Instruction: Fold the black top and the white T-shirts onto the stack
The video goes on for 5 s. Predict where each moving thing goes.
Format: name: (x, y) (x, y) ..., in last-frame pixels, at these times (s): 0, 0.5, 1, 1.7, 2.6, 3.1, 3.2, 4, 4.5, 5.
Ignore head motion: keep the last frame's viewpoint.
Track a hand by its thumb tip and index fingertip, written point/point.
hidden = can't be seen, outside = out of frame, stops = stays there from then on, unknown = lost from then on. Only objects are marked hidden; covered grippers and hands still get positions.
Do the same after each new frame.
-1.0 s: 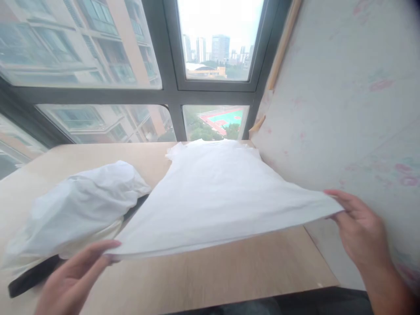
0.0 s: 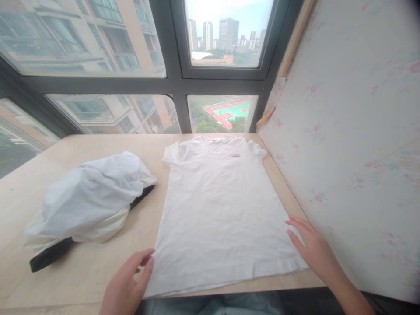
white T-shirt with small chest logo: (220, 212) (222, 208) (220, 202) (219, 199) (220, 196) (219, 196) (220, 199) (212, 194) stops
left hand: (154, 259)/(155, 254) (186, 236)/(184, 219) unknown
right hand: (291, 232)/(286, 224) (237, 224)/(235, 208) (237, 225)/(235, 208) (237, 225)/(236, 208) (237, 225)/(236, 208) (240, 224)/(237, 210) (242, 217)/(239, 205) (182, 146)/(185, 143) (186, 145)/(184, 143) (180, 157)/(180, 150)

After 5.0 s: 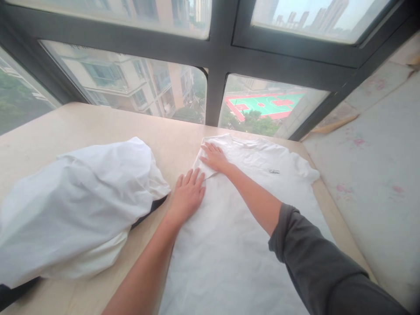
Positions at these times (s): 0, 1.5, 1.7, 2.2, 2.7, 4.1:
white T-shirt with small chest logo: (240, 223) (247, 219) (248, 219) (262, 223) (252, 216) (248, 220)
left hand: (204, 188)/(206, 175) (250, 198)/(250, 185) (258, 195)/(258, 184) (272, 188)/(275, 179) (273, 163)/(272, 154) (217, 198)/(213, 182)
right hand: (203, 157)/(203, 147) (307, 161)/(308, 165) (305, 160)/(305, 161) (311, 163)/(303, 161) (308, 185)/(303, 175) (286, 173)/(279, 165)

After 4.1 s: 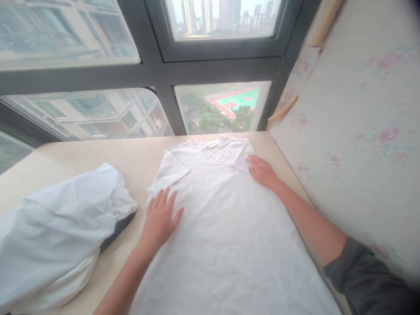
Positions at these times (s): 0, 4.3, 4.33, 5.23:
white T-shirt with small chest logo: (217, 220) (216, 237) (216, 237) (217, 245)
right hand: (251, 167)/(245, 160) (178, 151)/(176, 147) (182, 149)/(181, 145) (217, 190)/(212, 180)

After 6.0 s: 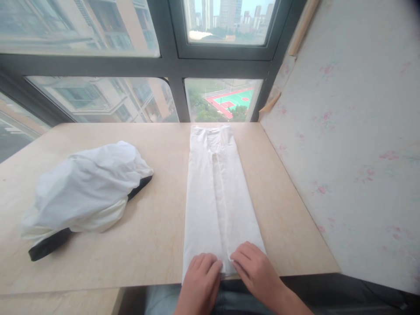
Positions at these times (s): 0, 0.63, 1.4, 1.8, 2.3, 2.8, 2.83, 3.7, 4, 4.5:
white T-shirt with small chest logo: (219, 192) (219, 193) (219, 190) (219, 196) (218, 201) (218, 222) (219, 220) (216, 189) stops
left hand: (215, 270)/(222, 271) (216, 275)/(223, 276) (213, 276)/(217, 265) (187, 287)/(205, 272) (190, 288)/(199, 285) (180, 300)/(191, 292) (181, 275)/(189, 269) (187, 182)/(185, 177) (214, 163)/(217, 158) (225, 141)/(225, 141)
right hand: (237, 261)/(232, 265) (240, 273)/(231, 260) (248, 276)/(238, 268) (260, 279)/(242, 268) (266, 269)/(254, 265) (277, 266)/(267, 265) (272, 248)/(264, 245) (243, 171)/(241, 168) (236, 143)/(230, 141) (228, 138)/(226, 139)

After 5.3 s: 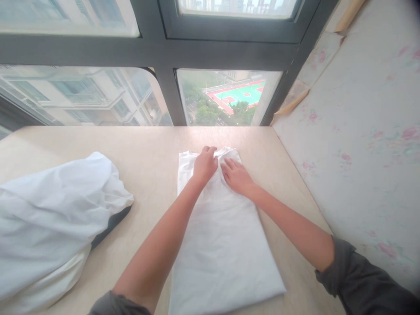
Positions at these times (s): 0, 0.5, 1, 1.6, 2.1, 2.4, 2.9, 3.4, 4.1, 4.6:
white T-shirt with small chest logo: (222, 226) (221, 228) (221, 227) (221, 228) (214, 230) (219, 225) (218, 247) (217, 255) (216, 256) (220, 297)
left hand: (215, 158)/(217, 150) (184, 176)/(182, 169) (196, 185)/(193, 171) (197, 188)/(195, 173) (184, 220)/(191, 210) (221, 241)/(219, 217) (219, 268)/(217, 237) (198, 268)/(193, 239) outside outside
right hand: (225, 173)/(221, 164) (206, 160)/(205, 159) (203, 157)/(202, 157) (192, 166)/(183, 160) (229, 195)/(216, 188) (228, 226)/(217, 215) (229, 249)/(216, 234) (246, 252)/(238, 231) outside outside

